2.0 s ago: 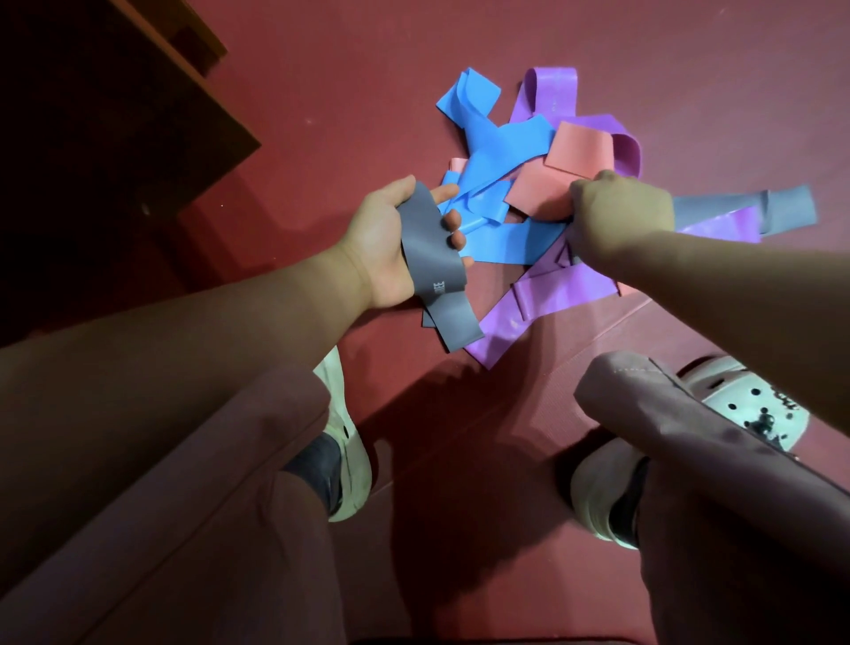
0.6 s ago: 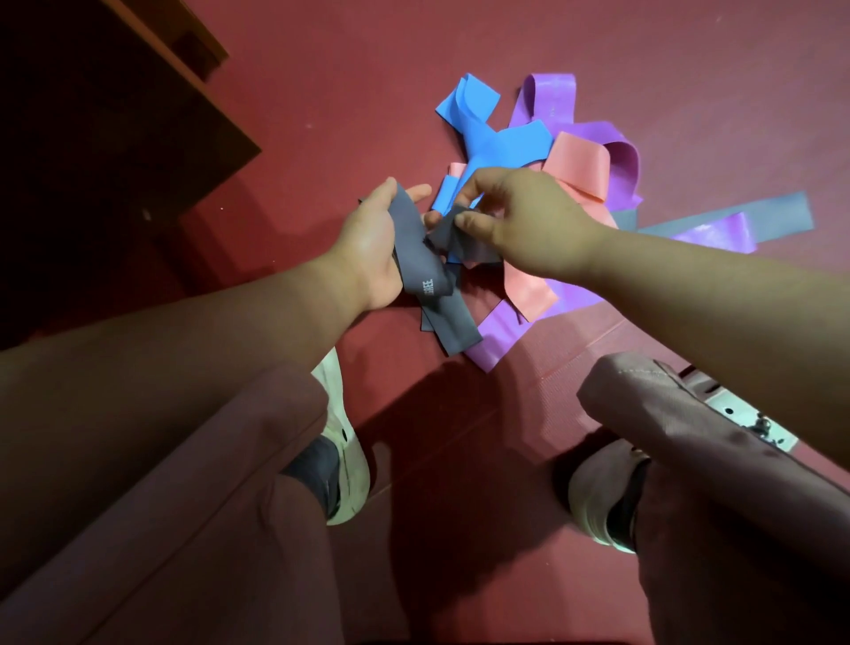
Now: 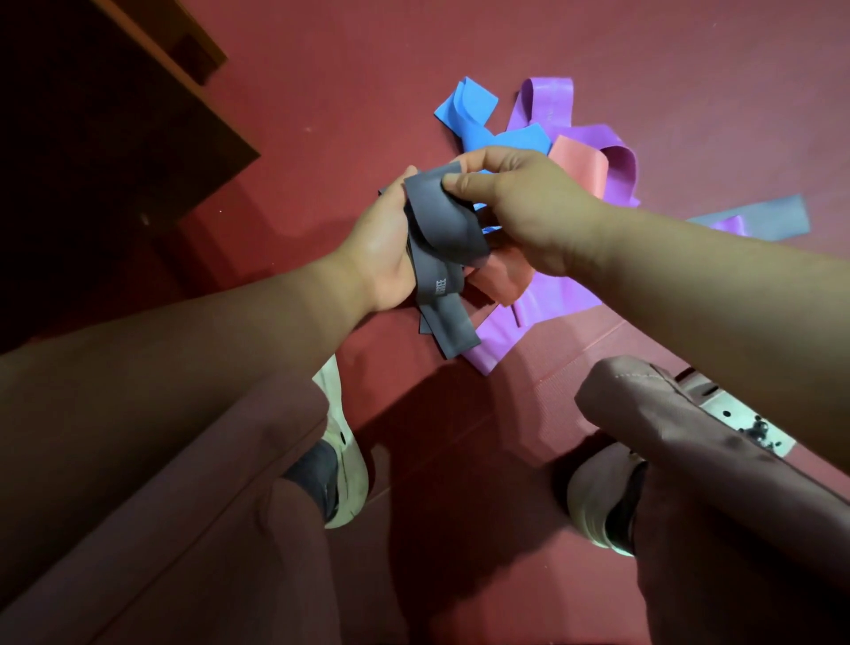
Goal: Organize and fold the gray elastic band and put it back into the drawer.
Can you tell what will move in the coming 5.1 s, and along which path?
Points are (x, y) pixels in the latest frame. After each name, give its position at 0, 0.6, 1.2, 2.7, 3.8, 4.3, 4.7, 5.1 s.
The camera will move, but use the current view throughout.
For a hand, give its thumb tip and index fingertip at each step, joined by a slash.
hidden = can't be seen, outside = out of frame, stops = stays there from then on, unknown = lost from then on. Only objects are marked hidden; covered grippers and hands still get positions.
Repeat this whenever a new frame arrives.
stack of gray elastic bands: (436, 282) (432, 266) (441, 303) (427, 300) (419, 254) (433, 269) (434, 266) (440, 267)
gray elastic band: (448, 223) (459, 213) (441, 232) (417, 247) (422, 258) (436, 276) hidden hidden
gray elastic band: (744, 217) (744, 217) (744, 217) (744, 217) (744, 217) (744, 217) (744, 217) (701, 228)
left hand: (416, 172)/(466, 175) (421, 163)/(436, 200) (390, 148)/(469, 192) (345, 159)/(408, 165) (373, 158)/(430, 179) (410, 153)/(461, 187) (411, 162)/(459, 196) (422, 165)/(466, 201)
right hand: (447, 184)/(446, 180) (463, 169)/(464, 174) (433, 190)/(442, 195) (435, 272)/(462, 292) (478, 289)/(478, 276) (485, 307)/(455, 311) (568, 262)/(568, 260) (575, 254)/(571, 254)

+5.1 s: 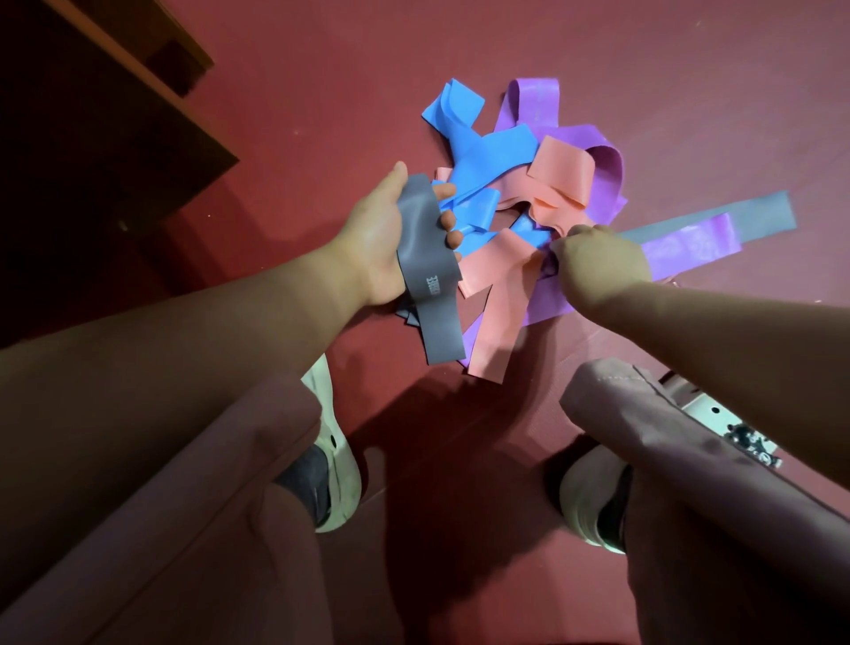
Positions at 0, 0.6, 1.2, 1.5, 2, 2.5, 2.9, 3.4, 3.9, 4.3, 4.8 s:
stack of gray elastic bands: (428, 269) (441, 236) outside hidden hidden hidden hidden hidden hidden hidden hidden
gray elastic band: (671, 227) (609, 256) hidden hidden hidden hidden hidden hidden hidden hidden hidden
left hand: (407, 167)/(452, 203) (407, 98)/(471, 145) unknown
right hand: (563, 254)/(559, 254) (583, 225)/(571, 208) unknown

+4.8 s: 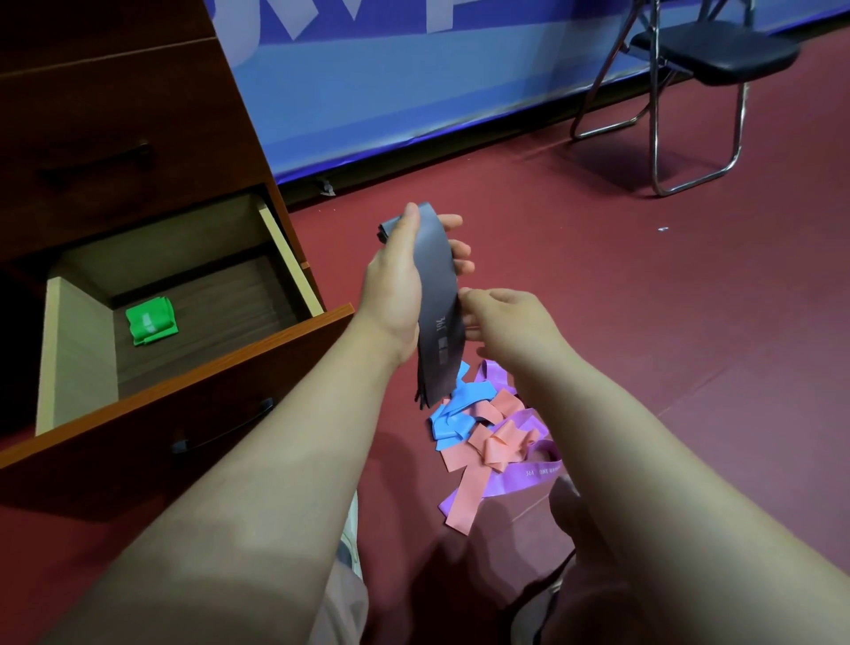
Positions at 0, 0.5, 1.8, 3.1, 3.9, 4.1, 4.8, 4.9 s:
stack of gray elastic bands: (438, 306) (440, 300) (477, 324) (479, 328) (490, 329) stops
left hand: (415, 210)/(462, 234) (422, 208)/(459, 232) (451, 258)/(462, 291) (466, 278)/(449, 255) (477, 296)/(472, 290) (482, 287)/(469, 291) (474, 280)/(473, 263) (475, 281)/(476, 265)
right hand: (458, 290)/(459, 324) (470, 329)/(437, 280) (479, 272)/(467, 286) (494, 289)/(478, 297) (493, 281)/(516, 266) (495, 275)/(517, 259) (499, 276)/(495, 257) (498, 278)/(494, 259)

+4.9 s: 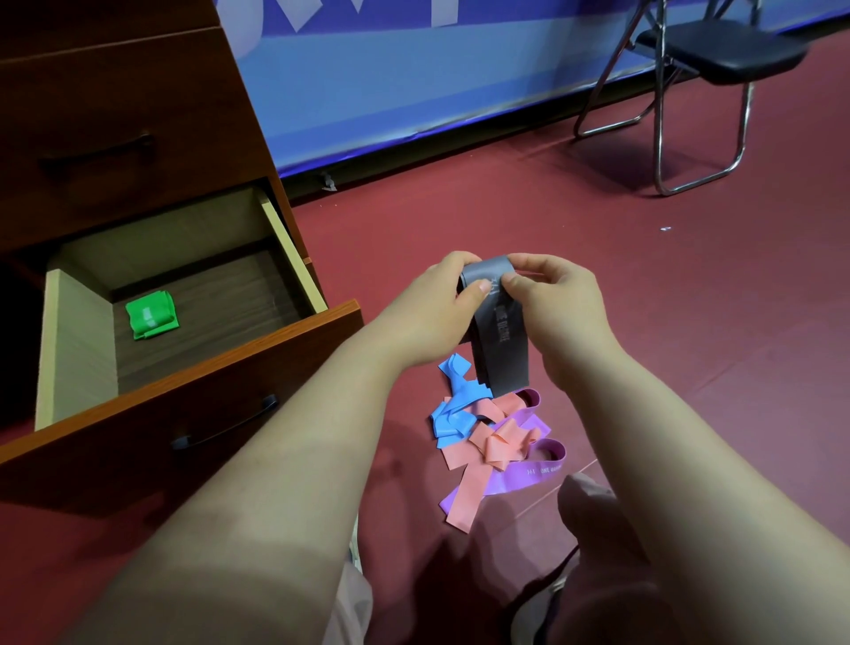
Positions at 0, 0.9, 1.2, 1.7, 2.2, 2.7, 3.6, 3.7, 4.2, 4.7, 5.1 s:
stack of gray elastic bands: (498, 323) (482, 319) (476, 292) (455, 297) (453, 301) (454, 309) (495, 313) (491, 314) (485, 298) stops
left hand: (484, 278)/(484, 263) (479, 263)/(481, 245) (463, 239)/(466, 228) (445, 230)/(449, 217) (433, 231)/(440, 220) (421, 213)/(427, 231) (480, 260)/(484, 235) (478, 258)/(491, 244) (476, 302)/(491, 253) (474, 299)/(482, 262) (474, 292)/(484, 272)
right hand: (507, 275)/(503, 256) (497, 270)/(505, 257) (494, 315)/(470, 264) (446, 304)/(443, 292) (450, 299)/(443, 296) (447, 299)/(435, 300) (504, 261)/(532, 246) (500, 261)/(516, 239) (500, 309)/(494, 249) (500, 311)/(496, 263) (503, 308)/(494, 278)

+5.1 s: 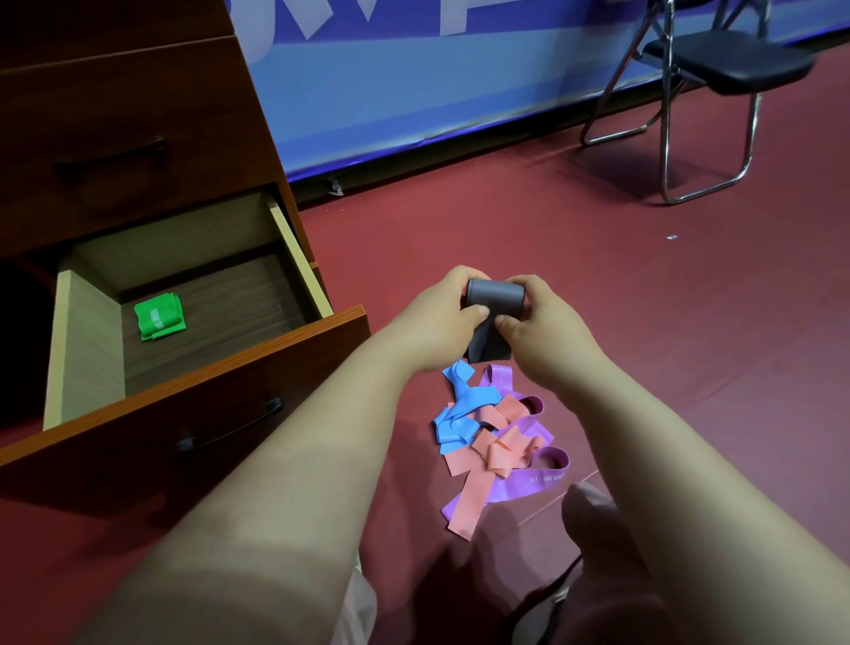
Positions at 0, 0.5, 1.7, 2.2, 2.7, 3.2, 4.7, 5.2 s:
stack of gray elastic bands: (493, 309) (490, 318) (501, 312) (510, 310) (491, 304) (491, 301) (289, 315) (186, 301)
left hand: (480, 300)/(490, 280) (489, 279)/(484, 273) (496, 285)/(507, 285) (494, 287)/(500, 278) (470, 281)/(490, 292) (469, 256)/(496, 277) (255, 269)/(290, 306) (144, 272)/(184, 303)
right hand: (509, 316)/(500, 286) (496, 299)/(490, 284) (502, 284)/(489, 279) (505, 279)/(509, 278) (509, 285)/(505, 265) (491, 291)/(488, 264) (298, 284)/(295, 292) (179, 265)/(187, 278)

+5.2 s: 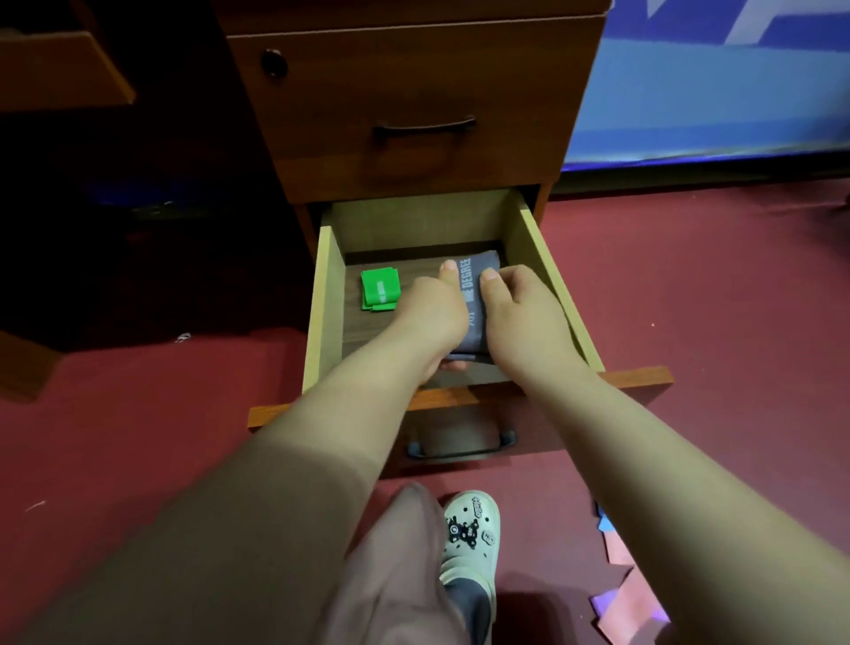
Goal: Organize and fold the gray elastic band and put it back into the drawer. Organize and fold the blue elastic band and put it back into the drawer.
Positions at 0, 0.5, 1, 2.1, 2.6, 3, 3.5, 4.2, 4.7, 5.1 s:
stack of gray elastic bands: (474, 303) (446, 286) (439, 278) (442, 282) (442, 282) (442, 282) hidden hidden hidden hidden
blue elastic band: (604, 520) (604, 520) (604, 520) (604, 520) (604, 520) (604, 520) (604, 520) (648, 481) (647, 493) (631, 504)
left hand: (445, 260)/(462, 302) (430, 295)/(435, 292) (422, 289)/(422, 281) (435, 267)/(440, 267) (758, 269)/(780, 266) (791, 452)/(827, 458) unknown
right hand: (491, 265)/(482, 279) (454, 265)/(456, 281) (441, 270)/(451, 277) (489, 275)/(480, 278) (827, 330)/(826, 332) outside (717, 516)/(710, 521) (674, 521)/(656, 503) (666, 506)/(657, 498) (662, 485)/(640, 493)

